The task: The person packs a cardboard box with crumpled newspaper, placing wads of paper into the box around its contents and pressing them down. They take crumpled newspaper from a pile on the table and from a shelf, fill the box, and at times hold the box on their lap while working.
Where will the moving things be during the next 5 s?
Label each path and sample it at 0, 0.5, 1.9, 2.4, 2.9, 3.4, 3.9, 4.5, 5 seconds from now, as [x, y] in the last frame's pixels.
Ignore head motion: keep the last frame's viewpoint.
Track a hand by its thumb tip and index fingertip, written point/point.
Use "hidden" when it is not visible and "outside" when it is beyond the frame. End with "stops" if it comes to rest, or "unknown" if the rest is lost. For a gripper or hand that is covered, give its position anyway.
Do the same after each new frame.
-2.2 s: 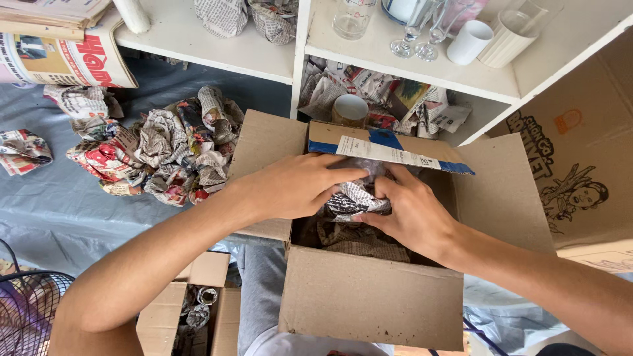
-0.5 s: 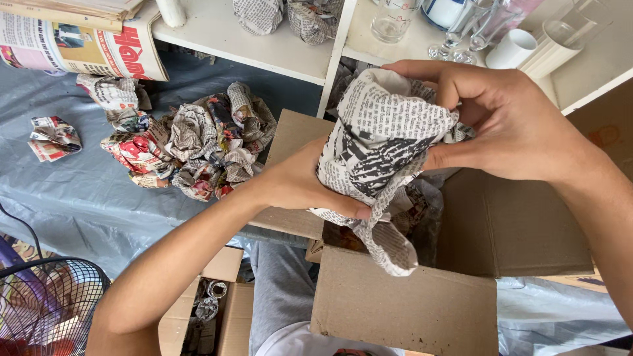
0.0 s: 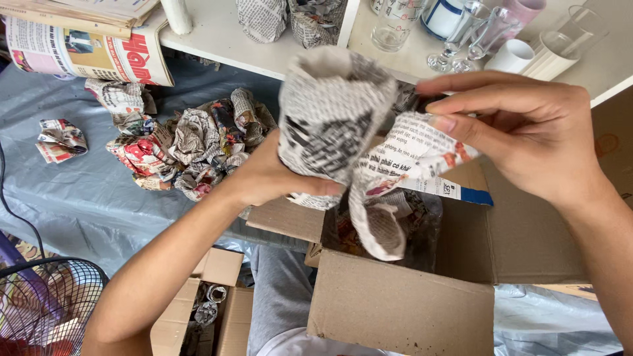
black-and-white newspaper-wrapped bundle: [331, 129] [288, 39] [315, 33] [322, 66] stops
round colorful newspaper-wrapped bundle: [405, 218] [405, 218] [405, 218] [377, 239] [369, 249] [360, 236] [390, 197] [387, 190] [377, 201]
left hand: [336, 198]/[340, 130] [315, 67]/[260, 21] [326, 60]/outside [360, 194]/[367, 182] [350, 232]/[371, 208] [339, 224]/[347, 211] [385, 207]/[382, 186] [363, 193]/[367, 177] [357, 173]/[363, 162]
right hand: [447, 120]/[437, 108] [366, 219]/[352, 194] [322, 94]/[311, 37] [406, 250]/[405, 236] [373, 258]/[369, 231] [374, 225]/[370, 204] [407, 194]/[404, 175] [392, 193]/[387, 135] [378, 183]/[380, 145]

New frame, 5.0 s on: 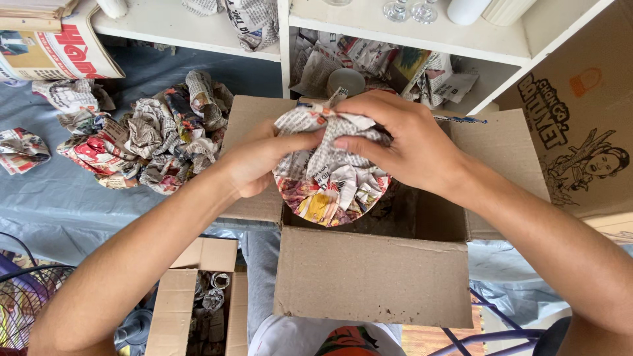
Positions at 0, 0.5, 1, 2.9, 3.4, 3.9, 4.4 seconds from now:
small cardboard box with blue tape: [374, 213] [374, 213] [374, 213] [374, 213] [378, 202] stops
round colorful newspaper-wrapped bundle: [331, 166] [325, 166] [137, 44] hidden hidden hidden hidden
small crumpled newspaper wad: hidden hidden [371, 203] hidden hidden hidden [354, 211]
left hand: [319, 140]/[328, 129] [317, 150]/[321, 122] [121, 39]/outside unknown
right hand: [336, 147]/[332, 105] [343, 144]/[339, 96] [332, 186]/[323, 173] [382, 212]/[351, 202] [362, 200]/[343, 191] [374, 201]/[357, 194] [387, 211]/[360, 186]

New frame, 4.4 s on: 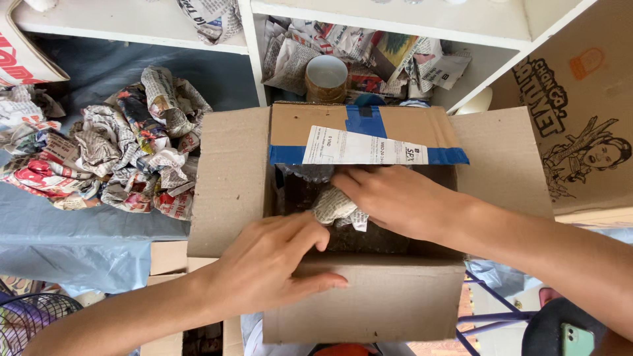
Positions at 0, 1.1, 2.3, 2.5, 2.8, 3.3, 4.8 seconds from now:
small cardboard box with blue tape: [366, 203] [369, 200] [369, 200] [369, 200] [372, 202] [367, 217] [351, 174]
round colorful newspaper-wrapped bundle: hidden [91, 13] [78, 4] stops
small crumpled newspaper wad: [339, 208] outside hidden hidden hidden hidden hidden
small clear stemmed glass: hidden hidden [339, 207] [364, 40] outside hidden outside
left hand: [336, 281]/[316, 243] outside [66, 34]/[15, 13] [162, 83]/[123, 49] [233, 169]/[152, 87] [225, 225]/[151, 167] [285, 132]/[274, 102]
right hand: [374, 207]/[344, 181] [286, 206]/[287, 198] [345, 219]/[326, 197] [356, 77]/[357, 47] outside [373, 14]/[377, 15] [358, 26]/[374, 34]

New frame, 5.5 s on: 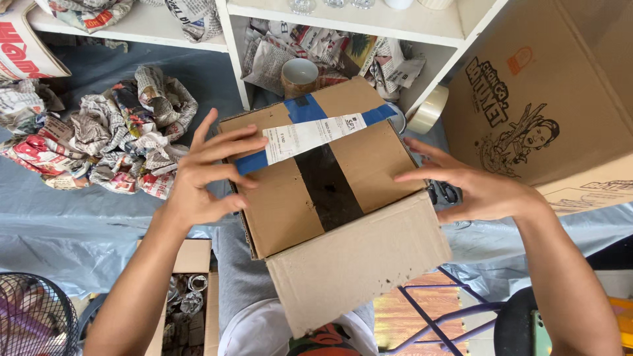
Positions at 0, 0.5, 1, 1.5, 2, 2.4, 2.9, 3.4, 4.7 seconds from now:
small cardboard box with blue tape: [326, 183] [320, 162] [251, 195] [148, 325] [138, 321] outside outside outside outside
large plain open cardboard box: [186, 302] [186, 302] [186, 302] [186, 302] [186, 302] [186, 302] [186, 302] [186, 302] [118, 347]
left hand: [250, 200]/[241, 189] [227, 153]/[212, 115] [145, 273]/[84, 218] outside outside outside outside [178, 352]/[174, 349] [211, 325]/[195, 323]
right hand: [439, 220]/[400, 181] [397, 147]/[400, 118] [368, 207]/[387, 146] [222, 287]/[196, 262] [173, 317]/[141, 280] outside outside [180, 345]/[179, 334] [198, 296]/[225, 295]

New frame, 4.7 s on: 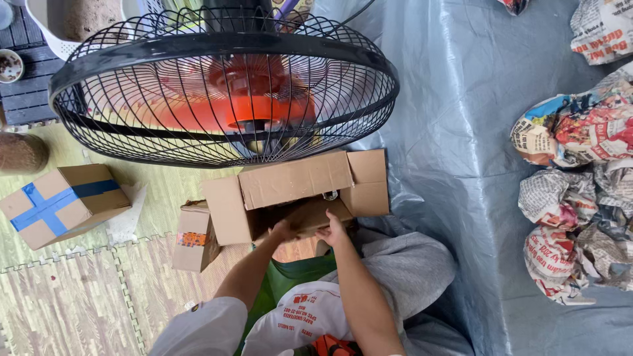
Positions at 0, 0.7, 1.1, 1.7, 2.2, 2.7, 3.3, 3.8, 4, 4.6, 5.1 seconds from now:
large plain open cardboard box: [297, 198] [292, 191] [291, 193] [304, 243] outside hidden outside outside outside outside outside
newspaper-wrapped item with red and yellow print: hidden hidden hidden hidden hidden hidden hidden outside outside [418, 353] outside
left hand: [305, 226]/[299, 203] [292, 165]/[296, 163] [282, 159]/[289, 155] [280, 192]/[287, 187] [247, 265]/[268, 259] outside outside outside outside outside outside
right hand: [325, 199]/[326, 216] [330, 202]/[329, 210] [323, 207]/[320, 211] [354, 244]/[349, 246] [381, 303]/[367, 305] outside outside outside outside [384, 344]/[429, 306] outside

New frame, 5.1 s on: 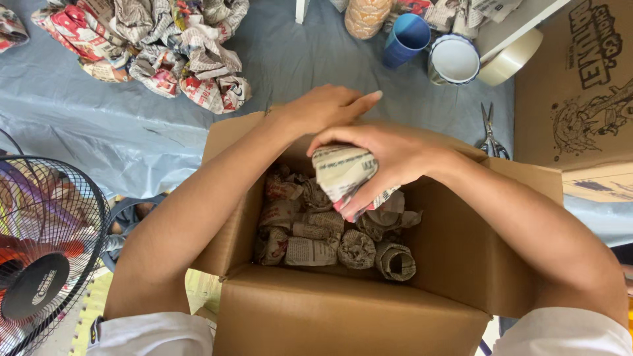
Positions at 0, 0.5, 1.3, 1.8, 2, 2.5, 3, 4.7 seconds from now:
large plain open cardboard box: [361, 237] [354, 233] [357, 231] [357, 224] stops
newspaper-wrapped item with red and yellow print: [351, 180] [376, 47] [340, 49] hidden hidden hidden hidden [376, 48]
small newspaper-wrapped item with red print: [282, 186] [282, 186] [282, 186] [283, 182] [283, 181] [283, 178] [306, 180] hidden
loosely wrapped newspaper item with orange print: [388, 213] [388, 213] [388, 213] [388, 213] [388, 213] [388, 213] [380, 220] [374, 217]
left hand: [372, 104]/[361, 113] [353, 115]/[337, 122] [362, 117]/[329, 134] [380, 174]/[367, 158] [339, 201]/[332, 190] [278, 207]/[279, 197] [293, 200]/[304, 190] unknown
right hand: [352, 209]/[314, 159] [389, 24]/[357, 26] [337, 76]/[353, 71] [453, 315]/[447, 325] [460, 316]/[452, 330] [441, 289]/[415, 278] [352, 212]/[360, 197] [364, 206]/[359, 197]

